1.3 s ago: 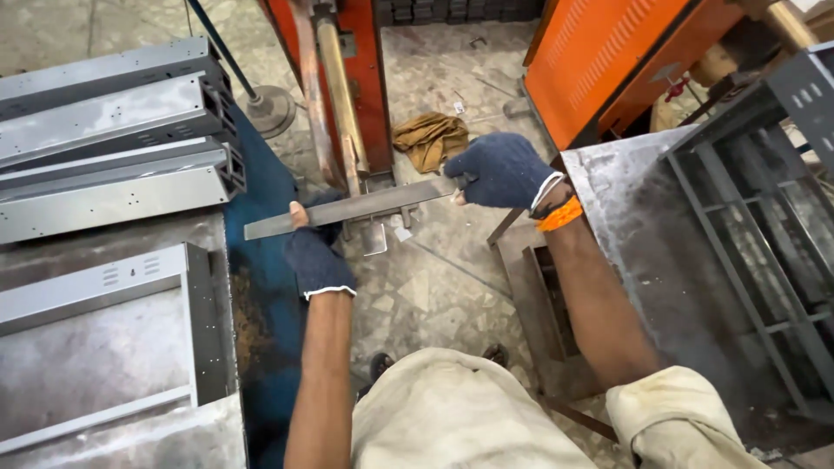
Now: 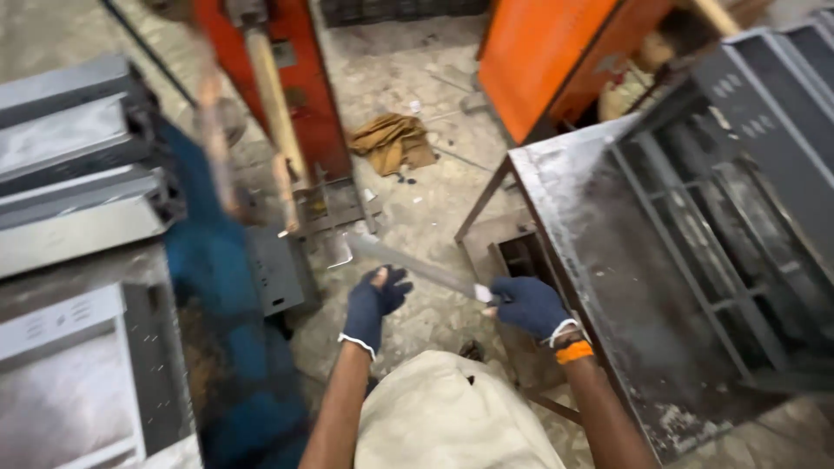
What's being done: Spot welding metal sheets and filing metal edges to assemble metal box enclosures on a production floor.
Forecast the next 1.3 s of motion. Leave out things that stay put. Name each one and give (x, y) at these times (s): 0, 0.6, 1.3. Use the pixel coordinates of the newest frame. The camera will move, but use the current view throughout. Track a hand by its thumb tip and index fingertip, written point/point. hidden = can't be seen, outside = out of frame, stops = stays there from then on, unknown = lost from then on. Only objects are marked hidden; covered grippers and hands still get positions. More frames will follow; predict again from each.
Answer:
flat metal hand file: (424, 270) (559, 195) (564, 230)
left hand: (380, 269)/(392, 268) (453, 263)/(461, 274) (298, 305)/(306, 304)
right hand: (483, 316)/(487, 292) (574, 247)/(580, 238) (406, 295)/(402, 283)

